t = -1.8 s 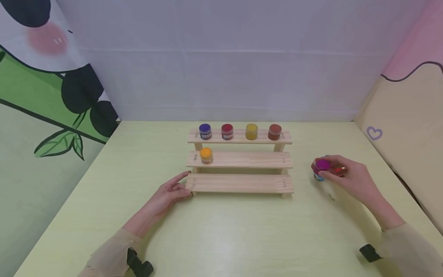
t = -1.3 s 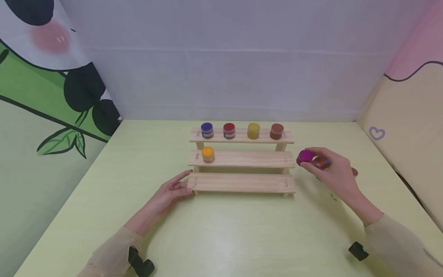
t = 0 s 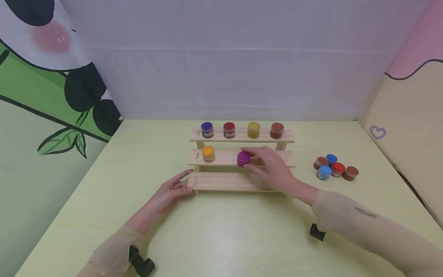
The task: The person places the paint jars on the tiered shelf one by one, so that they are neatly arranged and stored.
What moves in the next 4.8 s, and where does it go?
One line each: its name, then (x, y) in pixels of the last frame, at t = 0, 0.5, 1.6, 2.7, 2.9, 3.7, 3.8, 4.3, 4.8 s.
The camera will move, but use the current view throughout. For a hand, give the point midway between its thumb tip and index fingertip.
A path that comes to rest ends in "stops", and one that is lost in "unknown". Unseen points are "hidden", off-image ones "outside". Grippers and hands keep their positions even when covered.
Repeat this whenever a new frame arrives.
purple paint jar: (244, 159) (233, 155) stops
right hand: (237, 158) (227, 154) (224, 152) (223, 152) (223, 152) (227, 152) (229, 153) (242, 153) (260, 152)

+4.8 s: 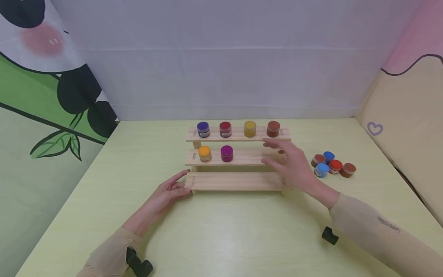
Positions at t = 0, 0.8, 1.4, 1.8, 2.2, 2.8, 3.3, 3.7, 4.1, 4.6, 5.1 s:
light blue paint jar: (321, 170) (321, 170) (321, 170) (321, 170) (322, 169) (322, 170) (319, 172) (317, 167) (316, 158) (309, 150) (291, 149)
right hand: (257, 151) (288, 151) (302, 158) (308, 163) (312, 166) (314, 170) (313, 171) (310, 166) (309, 157) (303, 150) (286, 148)

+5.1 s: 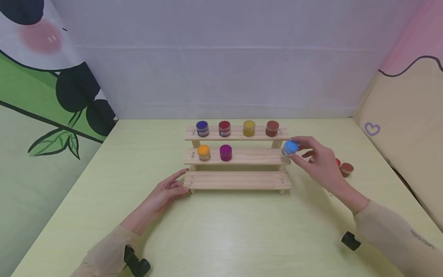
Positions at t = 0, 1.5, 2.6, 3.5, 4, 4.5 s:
light blue paint jar: (290, 148) (252, 151) stops
right hand: (285, 148) (246, 150) (244, 151) (244, 151) (246, 152) (258, 151)

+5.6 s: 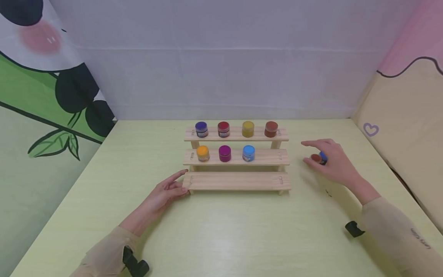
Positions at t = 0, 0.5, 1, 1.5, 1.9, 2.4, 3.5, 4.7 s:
brown paint jar: (315, 159) (315, 159) (313, 160) (312, 159) (310, 154) (305, 147) (284, 150) (271, 152)
right hand: (296, 152) (302, 156) (306, 159) (305, 158) (303, 153) (298, 146) (277, 149) (264, 151)

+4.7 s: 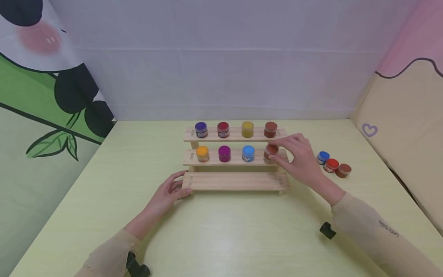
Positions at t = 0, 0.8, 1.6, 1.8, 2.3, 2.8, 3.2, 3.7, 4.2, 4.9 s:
right hand: (264, 151) (263, 153) (265, 154) (266, 153) (267, 154) (282, 152) (297, 153) (317, 154) (335, 159) (334, 167)

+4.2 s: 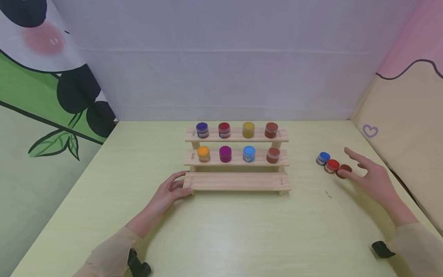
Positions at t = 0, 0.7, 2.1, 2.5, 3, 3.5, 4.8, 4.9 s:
brown paint jar: (344, 171) (344, 171) (350, 161) (337, 156) (317, 155) (292, 162) (231, 180) (227, 180)
right hand: (335, 160) (335, 168) (342, 159) (329, 155) (309, 154) (287, 161) (224, 178) (221, 178)

